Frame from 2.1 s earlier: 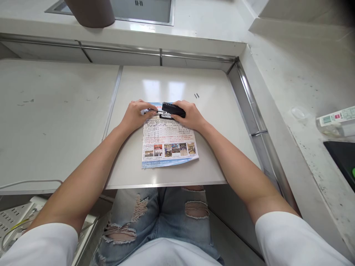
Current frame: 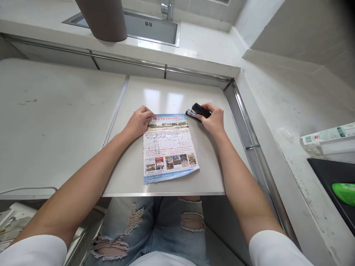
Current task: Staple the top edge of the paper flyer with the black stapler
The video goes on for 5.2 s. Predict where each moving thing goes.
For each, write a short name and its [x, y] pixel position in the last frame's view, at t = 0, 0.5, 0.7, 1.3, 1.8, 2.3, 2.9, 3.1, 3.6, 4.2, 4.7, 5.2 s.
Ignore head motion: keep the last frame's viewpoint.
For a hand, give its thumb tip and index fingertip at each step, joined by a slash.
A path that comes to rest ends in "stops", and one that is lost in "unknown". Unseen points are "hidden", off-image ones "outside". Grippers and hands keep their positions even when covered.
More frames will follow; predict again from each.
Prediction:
black stapler: [199, 112] [196, 119] [194, 121] [188, 122] [185, 124] [193, 111] [193, 128] [197, 130] stops
printed paper flyer: [169, 146] [164, 140] [163, 142] [164, 145] [165, 145] [165, 146] [191, 142] stops
left hand: [150, 119]/[156, 120] [145, 115]/[154, 113] [145, 116]/[155, 115] [146, 117]/[157, 116] [147, 117]/[157, 117] [154, 116]/[158, 116] [145, 111]/[151, 113] [146, 112]/[151, 114] [144, 116]/[151, 116] [144, 117]/[151, 116] [145, 116]/[151, 116] [141, 111]/[140, 109]
right hand: [196, 114]/[199, 110] [195, 123]/[192, 117] [190, 123]/[186, 117] [185, 124]/[179, 121] [186, 125]/[180, 123] [194, 118]/[195, 114] [193, 139]/[195, 132] [206, 128]/[201, 129] [212, 104]/[221, 117] [207, 106]/[216, 118] [199, 111]/[202, 116] [190, 118]/[191, 106]

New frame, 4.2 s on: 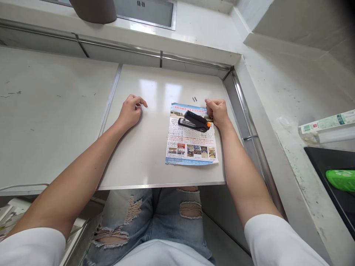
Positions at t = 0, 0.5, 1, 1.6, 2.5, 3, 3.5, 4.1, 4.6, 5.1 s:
black stapler: [195, 122] [195, 122] [194, 122] [145, 120] [135, 120] [134, 119] [171, 122] [172, 114] stops
printed paper flyer: [192, 134] [192, 134] [191, 134] [143, 135] [134, 136] [134, 136] [168, 137] stops
left hand: [139, 109]/[147, 108] [140, 108]/[146, 108] [136, 103]/[134, 100] [94, 86]/[88, 86] [94, 81]/[95, 82] [103, 85]/[99, 85] [144, 121]/[150, 122] [155, 125]/[155, 120] [155, 121]/[158, 117] [155, 122]/[156, 119]
right hand: [205, 97]/[214, 109] [197, 102]/[200, 107] [187, 109]/[189, 98] [139, 108]/[141, 95] [201, 102]/[206, 110] [131, 126]/[131, 119] [170, 128]/[167, 118] [173, 119]/[170, 112] [184, 105]/[187, 118] [187, 109]/[196, 117]

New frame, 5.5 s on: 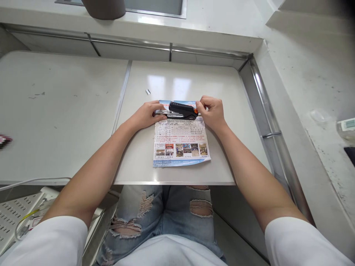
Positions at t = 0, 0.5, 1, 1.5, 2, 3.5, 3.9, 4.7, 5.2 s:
black stapler: [182, 111] [182, 111] [180, 108] [189, 101] [184, 109] [184, 111] stops
strip of staples: hidden hidden hidden hidden [147, 95] [186, 96] [195, 95] [211, 94] [211, 94]
left hand: [166, 117]/[165, 115] [164, 106]/[165, 106] [164, 97]/[165, 102] [153, 87]/[153, 95] [148, 86]/[157, 93] [149, 89]/[154, 93] [153, 102]/[156, 94] [152, 98]/[159, 98] [159, 103]/[167, 103]
right hand: [195, 101]/[203, 113] [184, 113]/[183, 110] [180, 115]/[174, 108] [187, 106]/[187, 98] [183, 114]/[186, 111] [187, 107]/[183, 98] [208, 99]/[209, 97] [189, 105]/[186, 107] [182, 116]/[177, 103]

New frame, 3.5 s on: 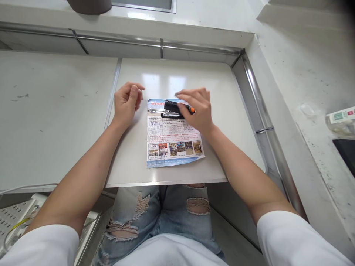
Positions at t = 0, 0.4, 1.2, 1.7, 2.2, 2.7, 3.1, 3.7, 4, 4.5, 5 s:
strip of staples: [177, 94] [188, 93] [203, 91] stops
left hand: [138, 88]/[145, 92] [146, 102]/[148, 93] [144, 97]/[151, 97] [151, 102]/[159, 101] [158, 107]/[160, 103] [162, 111]/[163, 110] [163, 113]/[163, 111] [163, 114]/[164, 113] [163, 115]/[164, 113] [163, 113]/[164, 111] [166, 122]/[161, 112]
right hand: [180, 105]/[175, 97] [202, 97]/[202, 95] [181, 104]/[179, 105] [175, 114]/[169, 102] [175, 114]/[169, 102] [175, 114]/[169, 103] [174, 114]/[169, 104] [174, 116]/[169, 106] [175, 115]/[170, 106] [179, 113]/[177, 100] [175, 121]/[170, 109]

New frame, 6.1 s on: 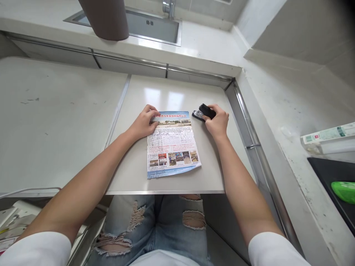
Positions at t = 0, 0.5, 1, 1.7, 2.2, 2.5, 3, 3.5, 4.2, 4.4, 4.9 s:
black stapler: [205, 113] [199, 118] [195, 119] [191, 119] [194, 118] [198, 116] [174, 126] [197, 126] stops
printed paper flyer: [172, 143] [172, 141] [172, 142] [172, 142] [171, 142] [172, 143] [173, 146] [196, 141] stops
left hand: [158, 123]/[162, 117] [152, 118]/[158, 114] [153, 119]/[159, 115] [152, 119]/[159, 115] [153, 118]/[159, 117] stops
right hand: [204, 116]/[205, 109] [197, 121]/[194, 113] [191, 119]/[187, 114] [190, 121]/[183, 118] [190, 121]/[183, 116] [204, 121]/[200, 115] [173, 132]/[174, 128] [198, 132]/[196, 128] [218, 110]/[223, 119] [215, 111]/[218, 119] [197, 117]/[196, 109]

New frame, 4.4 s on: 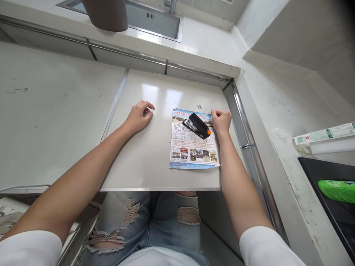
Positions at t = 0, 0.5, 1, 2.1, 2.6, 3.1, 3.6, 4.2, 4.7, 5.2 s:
black stapler: [197, 126] [196, 126] [163, 126] [145, 127] [144, 126] [177, 126] [173, 123] [174, 124] [174, 117] [174, 116]
printed paper flyer: [194, 139] [192, 139] [160, 142] [143, 144] [143, 144] [177, 142] stops
left hand: [151, 114]/[154, 112] [151, 113]/[154, 111] [112, 80]/[124, 88] [104, 75]/[120, 91] [118, 78]/[127, 93] [162, 129]/[166, 126] [164, 132]/[164, 126] [165, 131]/[160, 125] [163, 114]/[159, 111] [158, 108]/[159, 111]
right hand: [213, 110]/[216, 118] [195, 116]/[194, 107] [163, 115]/[161, 104] [200, 111]/[205, 118] [144, 134]/[146, 127] [179, 132]/[182, 130] [175, 126]/[173, 122] [185, 119]/[190, 127] [177, 123]/[173, 120] [177, 124]/[174, 124]

